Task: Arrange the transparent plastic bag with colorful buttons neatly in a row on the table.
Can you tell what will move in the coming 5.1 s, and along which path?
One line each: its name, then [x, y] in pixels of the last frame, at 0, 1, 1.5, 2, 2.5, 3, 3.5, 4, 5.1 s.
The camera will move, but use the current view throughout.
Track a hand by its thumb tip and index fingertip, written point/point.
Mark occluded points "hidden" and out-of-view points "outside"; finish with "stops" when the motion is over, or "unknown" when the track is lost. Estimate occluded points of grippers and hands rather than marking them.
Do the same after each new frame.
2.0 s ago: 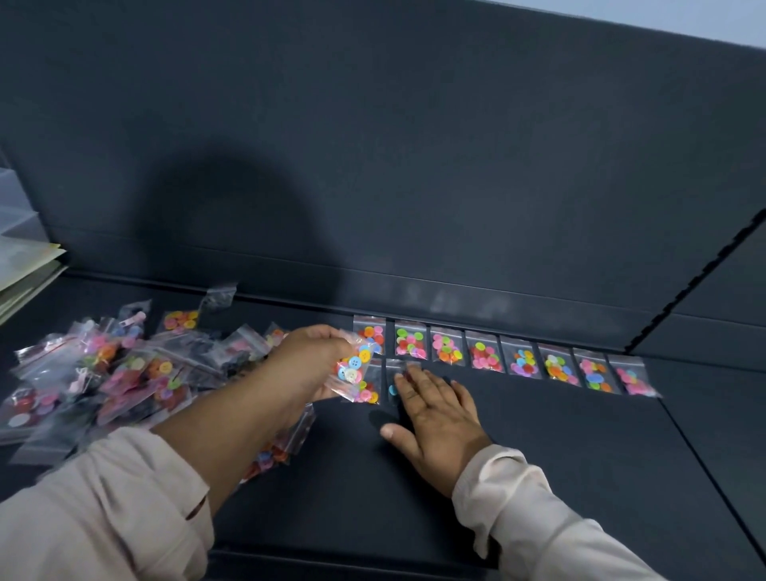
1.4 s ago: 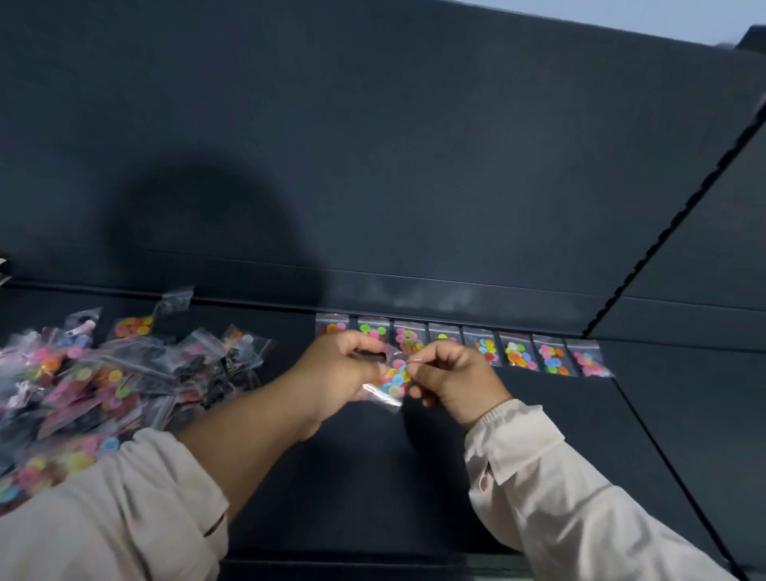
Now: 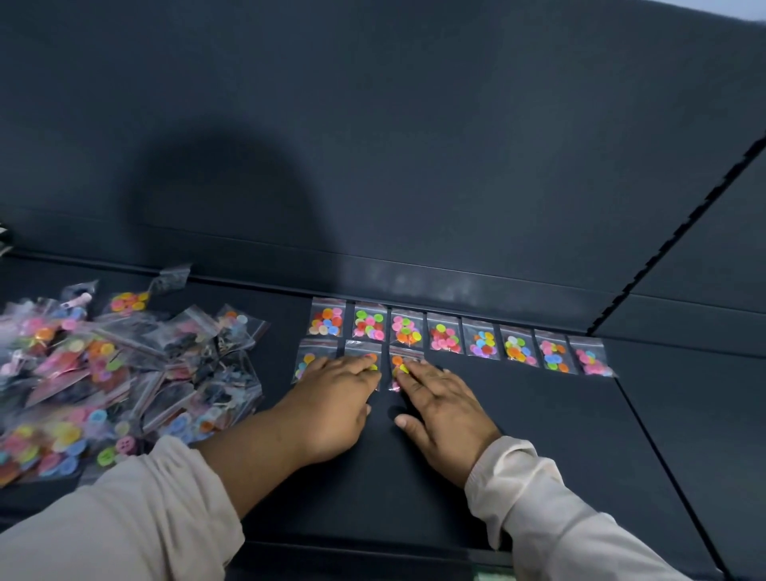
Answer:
clear bag of orange and yellow buttons: [128, 302] [124, 302] [122, 302] [136, 308] [126, 272] [283, 297] [447, 377] [453, 390] [452, 376]
clear bag of pink, white and green buttons: hidden hidden hidden hidden [18, 291] [184, 294] [308, 337] [349, 369] [386, 373]
clear bag of pink and purple buttons: hidden hidden hidden hidden outside [159, 296] [282, 345] [327, 374] [368, 379]
left hand: [375, 395]/[389, 355] [153, 324]/[155, 285] [2, 310]/[9, 291] [20, 310]/[37, 305] [7, 269]/[4, 256] [169, 276]/[175, 264] [293, 324]/[303, 311] [342, 349]/[348, 335] [384, 354]/[390, 341]
right hand: [403, 417]/[394, 359] [178, 340]/[194, 305] [112, 289]/[106, 276] [117, 299]/[117, 281] [121, 266]/[116, 251] [278, 308]/[285, 296] [451, 390]/[460, 387] [480, 390]/[483, 365] [454, 434]/[436, 363]

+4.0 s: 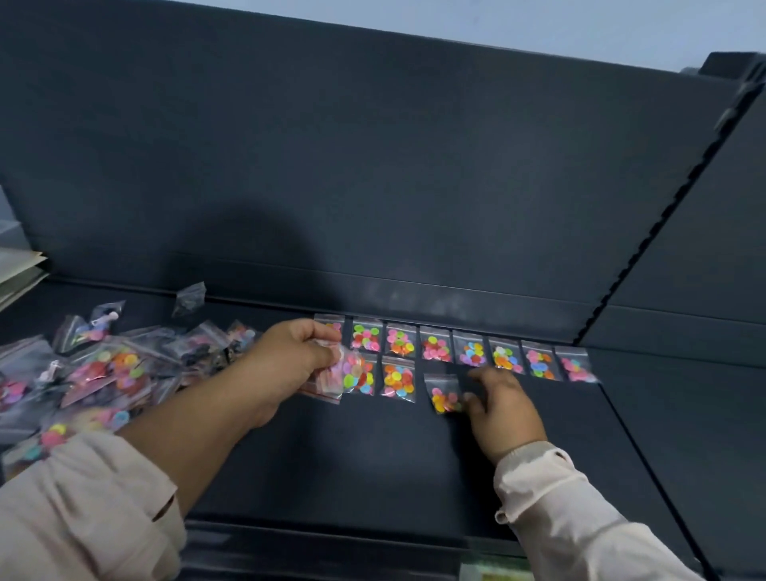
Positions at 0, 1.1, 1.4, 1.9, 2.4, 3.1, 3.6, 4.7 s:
clear bag of orange and yellow buttons: [444, 395] [439, 380] [436, 384] hidden hidden [439, 383] stops
clear bag of pink, white and green buttons: [343, 370] [375, 375] [392, 376] [441, 400] [461, 405] [480, 391] [477, 393] hidden
clear bag of pink and purple buttons: [324, 375] [363, 379] [380, 380] [417, 394] [438, 394] [428, 392] [435, 388] [531, 393]
left hand: [337, 352]/[343, 340] [375, 357]/[380, 346] [388, 361]/[397, 344] [432, 379]/[433, 360] [450, 383]/[453, 363] [430, 368]/[438, 359] [434, 365]/[441, 355] [514, 405]/[512, 398]
right hand: [467, 393]/[470, 371] [437, 426]/[425, 369] [439, 370]/[431, 371] [447, 393]/[461, 383] [475, 387]/[481, 386] [504, 411]/[478, 392] [493, 422]/[472, 409] [537, 390]/[558, 392]

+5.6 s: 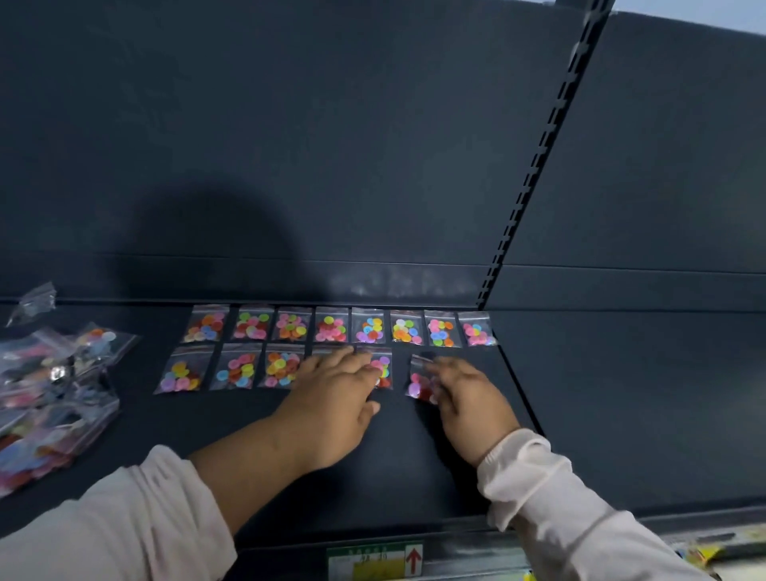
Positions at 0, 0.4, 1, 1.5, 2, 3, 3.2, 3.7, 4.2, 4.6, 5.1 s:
clear bag of pink and purple buttons: [421, 380] [418, 366] [406, 367] [391, 372] stops
clear bag of white and multicolored buttons: hidden hidden hidden hidden hidden [2, 466] outside [6, 455] outside [28, 423] [130, 393]
clear bag of green and multicolored buttons: hidden hidden hidden hidden hidden outside outside outside outside outside [82, 377]
left hand: [380, 392]/[385, 352] [389, 409]/[390, 360] [390, 408]/[391, 356] [314, 380]/[314, 328] [30, 399]/[52, 356] outside outside outside outside outside [64, 403]/[89, 366]
right hand: [437, 383]/[420, 359] [416, 408]/[408, 359] [401, 404]/[399, 358] [342, 382]/[344, 336] [83, 419]/[92, 365] [10, 412]/outside outside outside/[1, 479] [13, 420]/outside [39, 409]/[18, 412] [119, 378]/[121, 378]

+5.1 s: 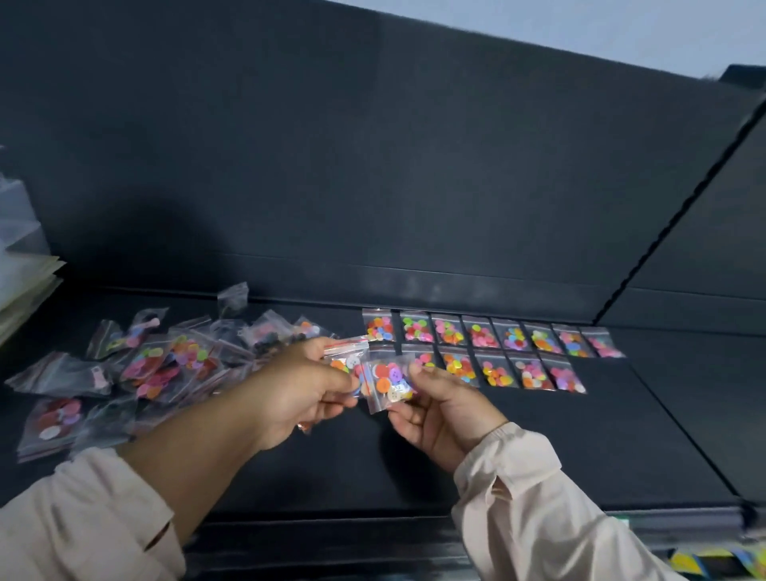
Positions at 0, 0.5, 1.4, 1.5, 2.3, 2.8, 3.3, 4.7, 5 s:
clear bag of white and multicolored buttons: [390, 381] [564, 368] [591, 376] [593, 376] stops
clear bag of green and multicolored buttons: [348, 365] [502, 355] [559, 356] [562, 356] [632, 349] [650, 378] [632, 382] stops
left hand: [358, 385]/[362, 356] [506, 355]/[505, 350] [564, 354]/[563, 348] [566, 354]/[567, 349] [637, 365]/[640, 350] [620, 373]/[615, 353] [632, 399]/[624, 368] [297, 386]/[288, 348] [169, 414]/[168, 382]
right hand: [400, 367]/[389, 367] [575, 372]/[593, 364] [613, 412]/[593, 392] [615, 409]/[593, 388] [636, 370]/[647, 367] [650, 380]/[661, 377] [644, 396]/[628, 394] [365, 373]/[350, 348] [257, 411]/[255, 391]

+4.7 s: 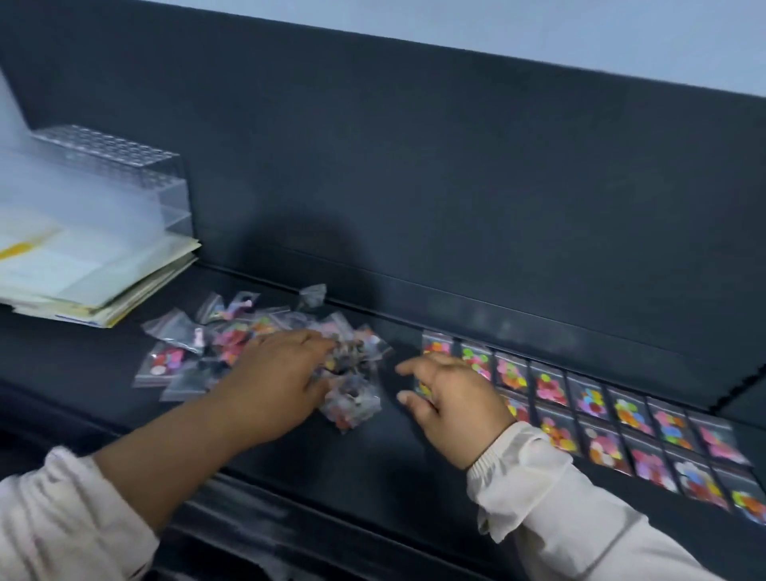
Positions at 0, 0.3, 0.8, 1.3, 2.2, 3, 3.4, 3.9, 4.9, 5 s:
clear bag of yellow and green buttons: hidden hidden [208, 411] [217, 402] [341, 402] [415, 449] [423, 451] [427, 441] stops
clear bag of blue and red buttons: hidden hidden [238, 402] [237, 401] [409, 424] [472, 470] [467, 464] [461, 452] [467, 457] [467, 457]
clear bag of pink and multicolored buttons: hidden hidden hidden hidden hidden [242, 400] [242, 400] [242, 400] [224, 396] [222, 398]
left hand: [333, 383]/[337, 347] [232, 378]/[239, 352] [198, 391]/[195, 390] [212, 399]/[204, 392] [348, 385]/[348, 382] [405, 439]/[422, 431] [431, 454]/[440, 445] [439, 447]/[448, 424] [187, 383]/[194, 364] [165, 374]/[172, 358]
right hand: [398, 388]/[391, 361] [298, 396]/[301, 379] [235, 408]/[249, 387] [238, 404]/[238, 398] [404, 429]/[416, 425] [502, 473]/[473, 462] [470, 466]/[455, 442] [465, 453]/[454, 432] [248, 392]/[247, 376] [243, 383]/[232, 366]

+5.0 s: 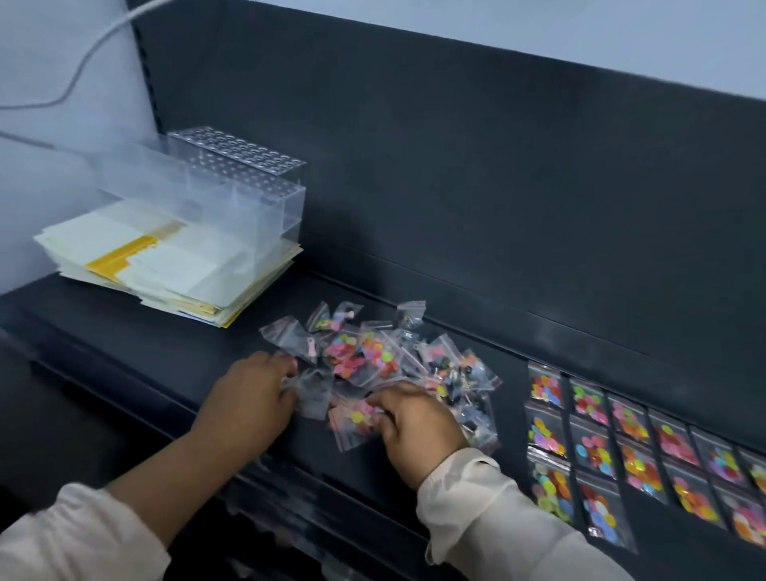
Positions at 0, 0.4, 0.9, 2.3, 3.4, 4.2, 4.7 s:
clear bag of pink and multicolored buttons: [356, 420] [347, 418] [355, 392] [667, 549] outside [720, 568] [678, 556]
clear bag of red and white buttons: [283, 371] [284, 371] [300, 343] [579, 467] [703, 520] [742, 574] [717, 577]
left hand: [294, 386]/[297, 370] [291, 357]/[261, 368] [308, 355]/[296, 334] [593, 484]/[595, 464] [740, 522]/[730, 488] [725, 548]/[717, 516] [672, 559]/[666, 562]
right hand: [376, 407]/[361, 387] [372, 407]/[355, 386] [370, 385]/[376, 385] [692, 546]/[686, 514] [726, 545]/[749, 536] [759, 576]/outside outside/[719, 580]

